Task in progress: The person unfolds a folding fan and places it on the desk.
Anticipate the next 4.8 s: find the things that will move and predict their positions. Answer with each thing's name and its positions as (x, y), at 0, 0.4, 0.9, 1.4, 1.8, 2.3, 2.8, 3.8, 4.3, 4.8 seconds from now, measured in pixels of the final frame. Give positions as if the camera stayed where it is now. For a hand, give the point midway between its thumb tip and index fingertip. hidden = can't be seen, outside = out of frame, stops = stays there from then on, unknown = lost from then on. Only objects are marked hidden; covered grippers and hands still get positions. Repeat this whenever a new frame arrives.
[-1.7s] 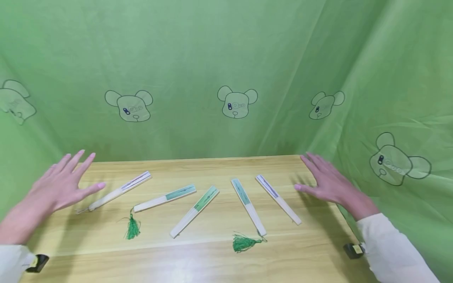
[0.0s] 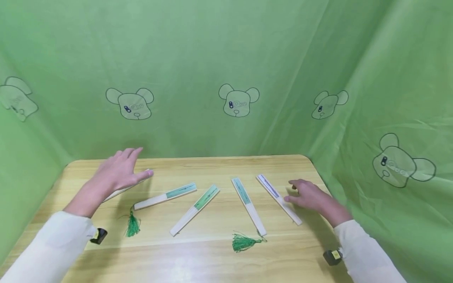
white folding fan with pink flowers: (279, 200) (279, 200) (279, 200) (279, 199) (279, 199) (279, 195) (278, 191) (268, 181) (261, 180) (254, 180)
left hand: (160, 159) (170, 159) (183, 160) (195, 163) (205, 167) (212, 169) (225, 172) (246, 180) (256, 182) (262, 183)
right hand: (297, 189) (293, 194) (292, 200) (291, 204) (291, 204) (292, 200) (291, 195) (282, 185) (275, 185) (268, 187)

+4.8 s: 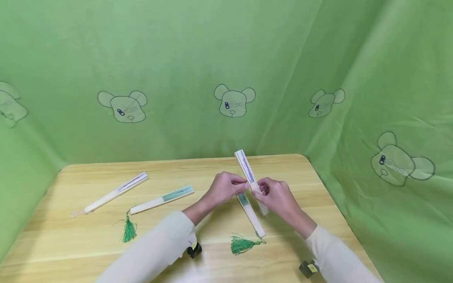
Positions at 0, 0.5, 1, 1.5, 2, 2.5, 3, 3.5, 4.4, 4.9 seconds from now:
white folding fan with pink flowers: (252, 182) (250, 182) (249, 182) (247, 183) (247, 181) (246, 169) (245, 158) (241, 150) stops
left hand: (260, 185) (260, 184) (259, 185) (256, 186) (254, 184) (246, 178) (236, 172) (228, 167) (230, 168) (232, 168)
right hand: (266, 188) (264, 188) (263, 189) (261, 188) (262, 188) (267, 181) (273, 178) (273, 177) (273, 176) (268, 178)

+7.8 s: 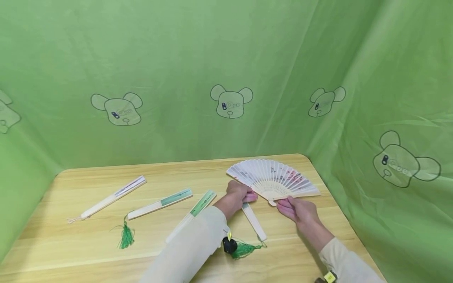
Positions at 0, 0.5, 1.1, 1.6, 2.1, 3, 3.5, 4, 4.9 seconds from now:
mint folding fan with green tassel: (249, 211) (249, 211) (249, 211) (249, 211) (249, 211) (246, 214) (244, 213) (241, 209) (235, 202)
left hand: (262, 188) (257, 187) (259, 195) (251, 202) (252, 207) (253, 207) (251, 206) (248, 201) (244, 193)
right hand: (295, 196) (290, 200) (281, 200) (272, 202) (265, 206) (261, 206) (258, 205) (255, 201) (250, 195)

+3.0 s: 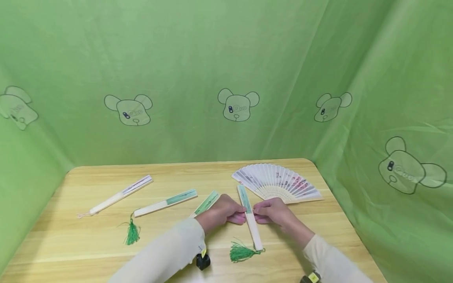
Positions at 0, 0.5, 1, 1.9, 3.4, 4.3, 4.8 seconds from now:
mint folding fan with green tassel: (250, 216) (248, 215) (245, 211) (239, 203) (236, 180) (231, 165) (227, 156)
left hand: (257, 209) (255, 208) (252, 203) (248, 195) (230, 180) (216, 169) (210, 167)
right hand: (265, 209) (262, 207) (259, 203) (255, 197) (263, 190) (267, 188) (265, 186)

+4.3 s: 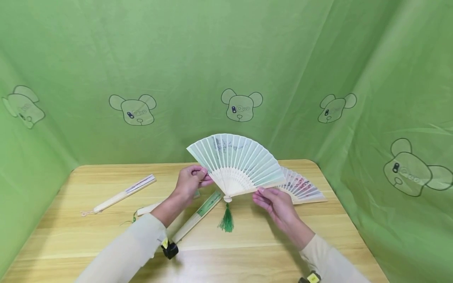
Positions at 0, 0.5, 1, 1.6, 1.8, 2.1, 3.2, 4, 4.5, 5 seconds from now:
mint folding fan with green tassel: (234, 165) (230, 157) (230, 152) (233, 153) (236, 156) (240, 159) (247, 165) (259, 170) (271, 179) (276, 185)
left hand: (219, 170) (212, 167) (211, 165) (214, 167) (218, 171) (223, 173) (223, 184) (223, 190) (221, 198) (217, 212)
right hand: (269, 189) (268, 186) (269, 185) (272, 183) (270, 185) (269, 186) (276, 194) (287, 198) (298, 208) (303, 214)

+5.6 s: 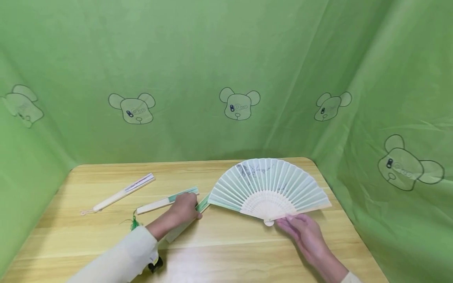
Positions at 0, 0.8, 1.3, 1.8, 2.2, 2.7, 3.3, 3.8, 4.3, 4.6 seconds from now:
mint folding fan with green tassel: (268, 189) (257, 194) (244, 200) (235, 208) (230, 214) (227, 218) stops
bright green folding fan: (191, 217) (181, 209) (174, 201) (168, 195) (165, 192) (165, 190) (169, 185) (176, 179) (180, 175) (186, 174)
left hand: (211, 214) (198, 203) (191, 196) (185, 189) (182, 185) (182, 182) (184, 179) (189, 174) (191, 168) (197, 168)
right hand: (297, 216) (288, 216) (279, 218) (271, 222) (267, 224) (265, 224) (264, 223) (269, 220) (260, 201) (251, 192)

